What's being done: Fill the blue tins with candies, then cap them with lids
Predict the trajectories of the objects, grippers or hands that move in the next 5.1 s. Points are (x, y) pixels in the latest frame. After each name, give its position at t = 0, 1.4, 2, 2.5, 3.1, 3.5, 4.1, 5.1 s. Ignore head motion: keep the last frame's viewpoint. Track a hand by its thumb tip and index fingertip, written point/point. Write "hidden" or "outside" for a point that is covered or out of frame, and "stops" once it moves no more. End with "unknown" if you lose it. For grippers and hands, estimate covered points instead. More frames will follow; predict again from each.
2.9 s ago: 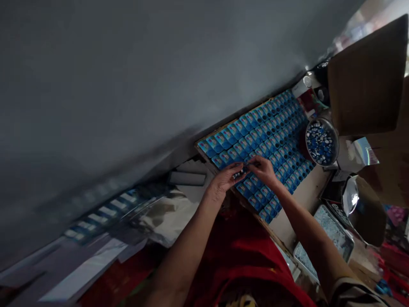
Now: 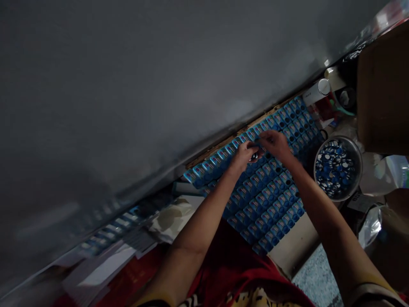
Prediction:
handful of blue lids: (254, 157) (251, 163) (238, 152) (246, 165) (262, 158) (263, 155) (266, 165) (263, 161)
left hand: (263, 147)/(257, 147) (255, 159)/(256, 150) (241, 147)/(243, 139) (247, 159)/(243, 151) (260, 152)/(259, 150) (265, 151)/(262, 145) (269, 160)/(268, 155) (266, 154)/(264, 152)
right hand: (262, 141)/(259, 138) (257, 155)/(252, 154) (260, 139)/(261, 134) (245, 159)/(248, 159) (282, 150)/(279, 146) (288, 143)/(290, 139) (272, 160)/(267, 159) (267, 160)/(265, 158)

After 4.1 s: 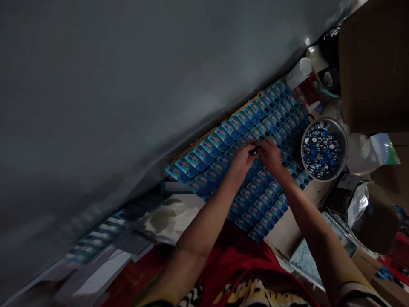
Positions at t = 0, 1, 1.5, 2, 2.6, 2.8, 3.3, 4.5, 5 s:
handful of blue lids: (253, 152) (249, 147) (245, 143) (244, 147) (235, 153) (232, 155) (243, 151) hidden hidden
left hand: (256, 146)/(254, 140) (252, 140)/(250, 138) (248, 145)/(248, 135) (246, 150)/(248, 136) (243, 155)/(244, 146) (236, 145)/(239, 140) (241, 142)/(243, 138) (268, 155)/(276, 160) (289, 154)/(289, 159)
right hand: (260, 147)/(254, 145) (254, 146)/(252, 145) (265, 138)/(263, 136) (258, 138)/(258, 136) (259, 143)/(256, 140) (260, 141)/(256, 139) (255, 143)/(251, 140) (270, 172)/(266, 165) (291, 170)/(289, 168)

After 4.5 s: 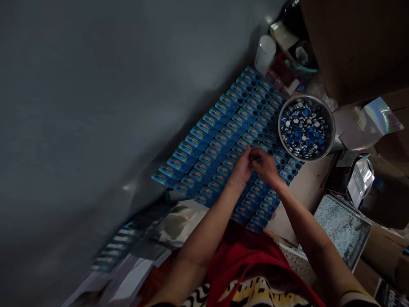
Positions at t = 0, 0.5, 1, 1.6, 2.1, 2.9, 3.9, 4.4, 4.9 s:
left hand: (249, 145)/(257, 148) (269, 139)/(272, 145) (270, 144)/(269, 160) (288, 137)/(286, 131) unknown
right hand: (253, 162)/(249, 155) (273, 155)/(273, 154) (267, 160)/(263, 158) (268, 158)/(267, 158) unknown

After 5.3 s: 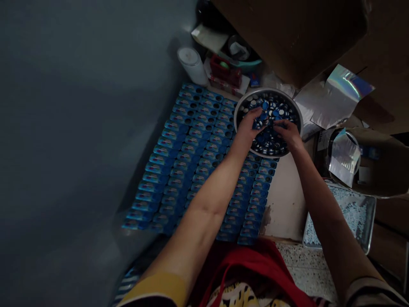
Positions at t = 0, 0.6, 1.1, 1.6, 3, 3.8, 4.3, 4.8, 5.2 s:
steel bowl of blue lids: (268, 123) (268, 123) (268, 123) (268, 123) (268, 123) (199, 165) (154, 204) (153, 201) (153, 201)
handful of blue lids: (259, 124) (274, 125) (182, 160) (185, 168) (175, 185) (209, 240) (214, 203) (252, 186) (247, 178)
left hand: (262, 109)/(259, 108) (273, 114)/(270, 113) (174, 151)/(171, 152) (176, 158)/(173, 159) (165, 175)/(167, 173) (210, 224)/(217, 221) (196, 187)/(211, 187) (228, 180)/(246, 176) (233, 170)/(244, 169)
right hand: (272, 124)/(274, 124) (293, 114)/(294, 110) (220, 154)/(218, 154) (218, 153)/(214, 148) (225, 160)/(237, 164) (235, 180)/(238, 175) (217, 190)/(223, 186) (265, 188)/(261, 184) (254, 175)/(252, 175)

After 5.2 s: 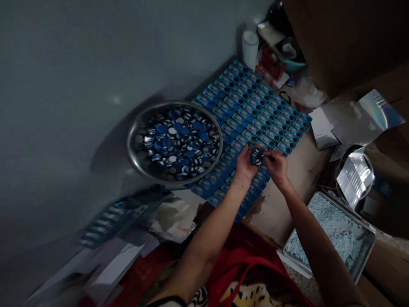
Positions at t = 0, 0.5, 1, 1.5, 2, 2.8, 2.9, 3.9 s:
handful of blue lids: (257, 156) (248, 143) (246, 146) (244, 148) (238, 148) (243, 154) (241, 154) (242, 168)
left hand: (247, 144)/(258, 145) (238, 133)/(248, 131) (233, 135)/(246, 131) (233, 139)/(242, 137) (233, 140)/(237, 138) (238, 147)/(239, 143) (236, 147)/(238, 143) (245, 160)/(246, 154)
right hand: (264, 155)/(262, 155) (268, 125)/(267, 125) (251, 130)/(253, 132) (258, 134)/(254, 133) (261, 129)/(262, 127) (255, 141)/(258, 142) (256, 139)/(256, 138) (247, 161)/(246, 158)

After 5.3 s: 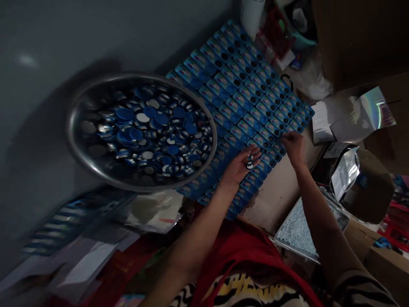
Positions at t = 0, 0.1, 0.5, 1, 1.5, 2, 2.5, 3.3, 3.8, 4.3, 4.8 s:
handful of blue lids: (249, 160) (251, 154) (255, 147) (255, 156) (250, 146) (248, 149) (250, 154) (243, 145) (247, 160) (243, 156) (245, 166)
left hand: (252, 152)/(253, 147) (251, 145)/(254, 141) (252, 136)/(260, 132) (254, 146)/(259, 140) (246, 133)/(253, 128) (243, 140)/(248, 133) (245, 146)/(248, 139) (240, 137)/(244, 130) (246, 155)/(247, 148) (241, 154)/(243, 142) (246, 162)/(246, 155)
right hand: (281, 139)/(281, 137) (280, 133)/(279, 132) (278, 130)/(281, 128) (258, 153)/(257, 151) (275, 138)/(274, 136) (257, 145)/(261, 149) (257, 159)/(255, 158) (267, 143)/(268, 139) (258, 159)/(254, 159) (261, 149)/(262, 145) (245, 166)/(248, 164)

